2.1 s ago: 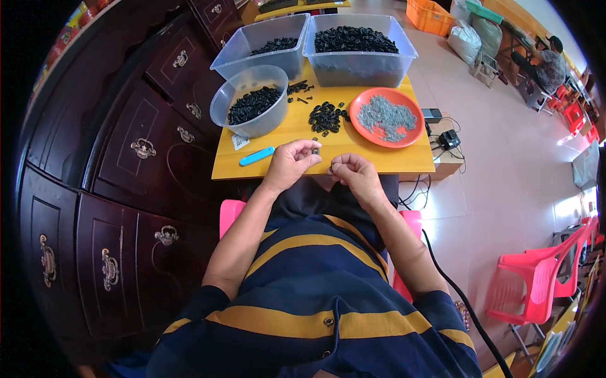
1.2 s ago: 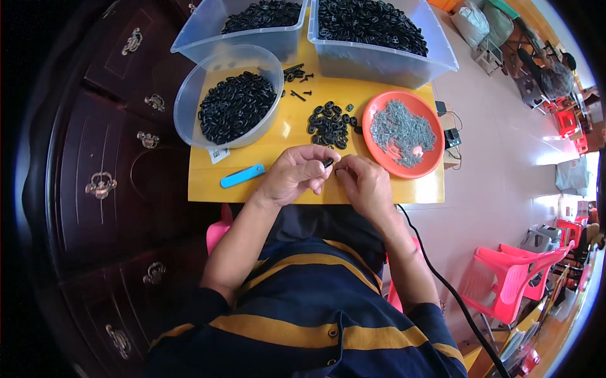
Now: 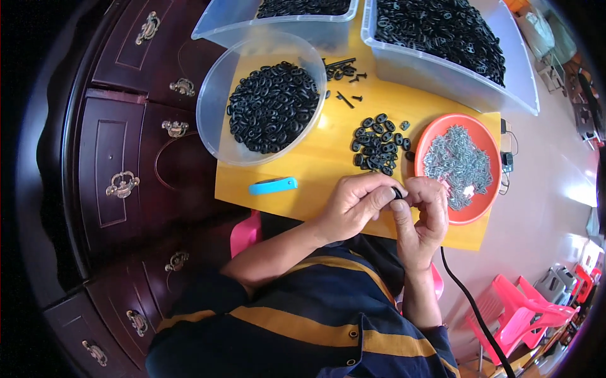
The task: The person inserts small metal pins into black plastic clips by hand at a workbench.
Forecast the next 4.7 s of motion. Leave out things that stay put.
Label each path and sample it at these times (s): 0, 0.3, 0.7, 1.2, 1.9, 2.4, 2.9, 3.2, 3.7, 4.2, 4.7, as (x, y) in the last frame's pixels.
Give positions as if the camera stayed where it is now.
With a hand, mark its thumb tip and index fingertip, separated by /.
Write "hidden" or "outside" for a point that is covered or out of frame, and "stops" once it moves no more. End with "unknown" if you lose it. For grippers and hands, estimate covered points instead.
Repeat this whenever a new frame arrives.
black oval plastic clip shell: (397, 193) (407, 193) (417, 194) (416, 196) (406, 197) (397, 197) (398, 194) (402, 193) (400, 196) (401, 200) (395, 200)
thin dark metal nail: (346, 99) (346, 99) (346, 99) hidden hidden (335, 149) (335, 152) (343, 171) (379, 186) (394, 196) (393, 195)
left hand: (392, 193)/(401, 195) (401, 194)/(408, 192) (366, 137)/(370, 115) (356, 123)/(359, 111) (349, 141)/(348, 142) (334, 163)/(330, 151) (325, 156)/(321, 157) (330, 172)/(328, 174) (360, 191)/(367, 184) (383, 194)/(387, 191) (389, 186)/(392, 179)
right hand: (396, 202)/(406, 189) (405, 200)/(415, 191) (416, 199)/(421, 197) (417, 199)/(419, 194) (406, 201)/(409, 195) (397, 201)/(399, 195) (398, 200)/(403, 190) (402, 198)/(406, 188) (405, 200)/(403, 185) (407, 200)/(403, 187) (402, 201)/(398, 188)

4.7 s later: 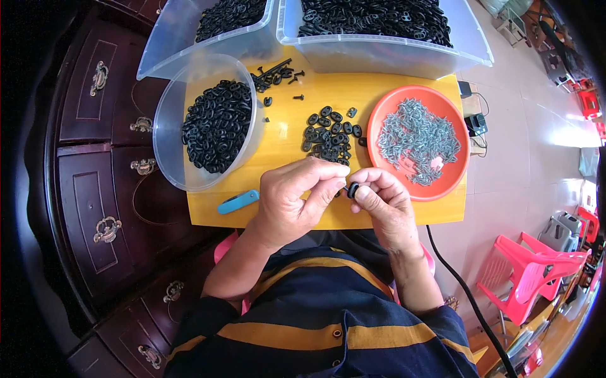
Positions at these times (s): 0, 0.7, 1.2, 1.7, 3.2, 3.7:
black oval plastic clip shell: (352, 190) (352, 192) (353, 188) (350, 178) hidden (347, 185)
thin dark metal nail: (344, 186) (344, 184) (344, 182) (320, 172) (292, 180) (294, 180)
left hand: (339, 178)/(340, 171) (343, 181)/(342, 151) (335, 169)/(334, 149) (313, 160)/(309, 136) (296, 167)/(297, 147) (298, 167)/(299, 148)

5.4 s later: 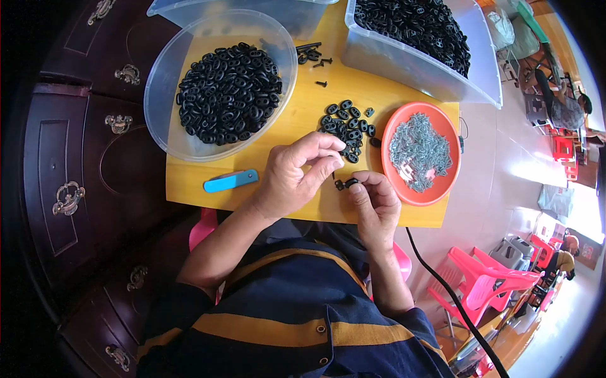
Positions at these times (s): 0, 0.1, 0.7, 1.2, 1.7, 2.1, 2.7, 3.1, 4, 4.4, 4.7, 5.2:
black oval plastic clip shell: (351, 182) (352, 182) (353, 182) (348, 183) (346, 171) stops
small flat black clip insert: (339, 185) (339, 185) (339, 185) (339, 185) (339, 185) (337, 183) (332, 195) (332, 218) (333, 268) (331, 266) (332, 266) (334, 259)
thin dark metal nail: (333, 175) (334, 176) (339, 179) (342, 182) (326, 177) (313, 174) (327, 196) (329, 218) (331, 263) (330, 267) (330, 266) hidden
left hand: (337, 160)/(338, 148) (332, 159)/(336, 154) (341, 186)/(342, 177) (337, 180)/(331, 182) unknown
right hand: (352, 188)/(355, 176) (353, 187)/(356, 176) (357, 185)/(358, 177) (354, 187)/(357, 180) (356, 178)/(352, 169) (342, 188)/(347, 181) (334, 202)/(342, 194) (340, 232)/(335, 229) (341, 264)/(339, 259) (337, 262)/(337, 256) (337, 263)/(337, 257) (336, 257)/(338, 251)

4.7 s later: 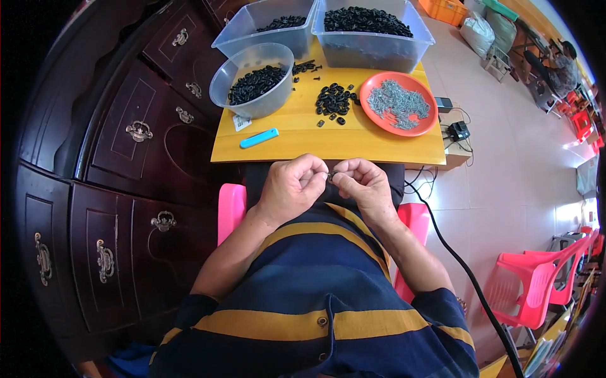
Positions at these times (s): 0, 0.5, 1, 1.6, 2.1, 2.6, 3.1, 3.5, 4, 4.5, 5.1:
black oval plastic clip shell: (341, 121) (341, 121) (341, 121) (341, 121) (341, 121) (341, 121) (346, 132) (354, 154) (364, 167) (374, 181) (336, 154)
small flat black clip insert: (331, 177) (333, 174) (334, 174) (333, 174) (339, 166) (363, 151) (366, 148) (372, 145) (359, 147) (366, 143) (348, 159)
left hand: (322, 175)/(322, 175) (326, 175)/(325, 175) (326, 173)/(325, 174) (326, 174)/(325, 174) (329, 165)/(329, 159) (335, 129)/(338, 118) (342, 134)/(342, 132) (349, 159)/(348, 157) (370, 187)/(369, 184) (369, 185)/(372, 179) (333, 157)/(336, 146)
right hand: (337, 176)/(336, 172) (337, 176)/(338, 171) (337, 177)/(338, 172) (337, 177)/(338, 172) (344, 167)/(344, 163) (370, 150)/(371, 146) (371, 148)/(371, 144) (375, 146)/(377, 141) (364, 148)/(363, 144) (370, 146)/(370, 142) (354, 158)/(353, 153)

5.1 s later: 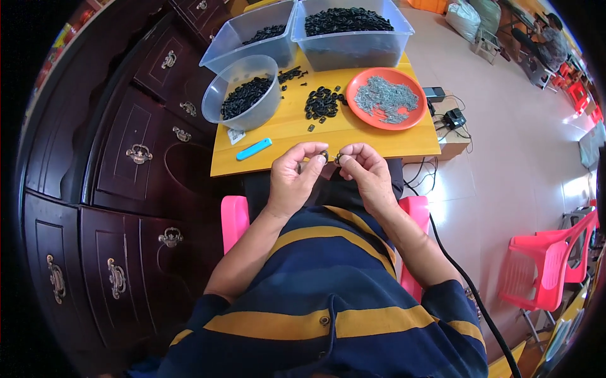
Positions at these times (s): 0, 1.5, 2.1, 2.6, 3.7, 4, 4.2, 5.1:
left hand: (322, 159)/(324, 148) (328, 169)/(334, 154) (332, 170)/(332, 153) (331, 171)/(332, 156) (312, 92)/(311, 88) (325, 75)/(327, 72) (337, 130)/(341, 134) (354, 129)/(360, 130)
right hand: (343, 157)/(342, 153) (338, 163)/(334, 165) (340, 159)/(337, 161) (341, 160)/(337, 164) (330, 168)/(328, 168) (333, 165)/(330, 165) (331, 166)/(328, 167) (343, 163)/(331, 168)

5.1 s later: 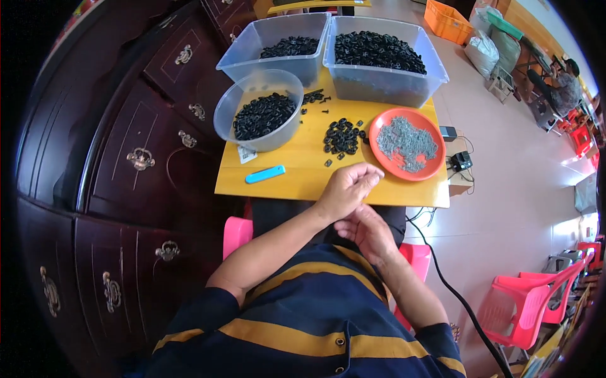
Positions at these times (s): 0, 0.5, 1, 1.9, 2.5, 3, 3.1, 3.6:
left hand: (376, 177)/(381, 178) (311, 160)/(318, 150) (325, 103)/(332, 93) (353, 66)/(354, 65) (323, 23)/(319, 22) (278, 25)/(281, 30) (286, 47)/(288, 53) (325, 154)/(326, 151)
right hand: (358, 208)/(345, 209) (326, 217)/(317, 216) (317, 211)/(309, 210) (318, 211)/(311, 207) (317, 211)/(312, 210) (321, 212)/(314, 210) stops

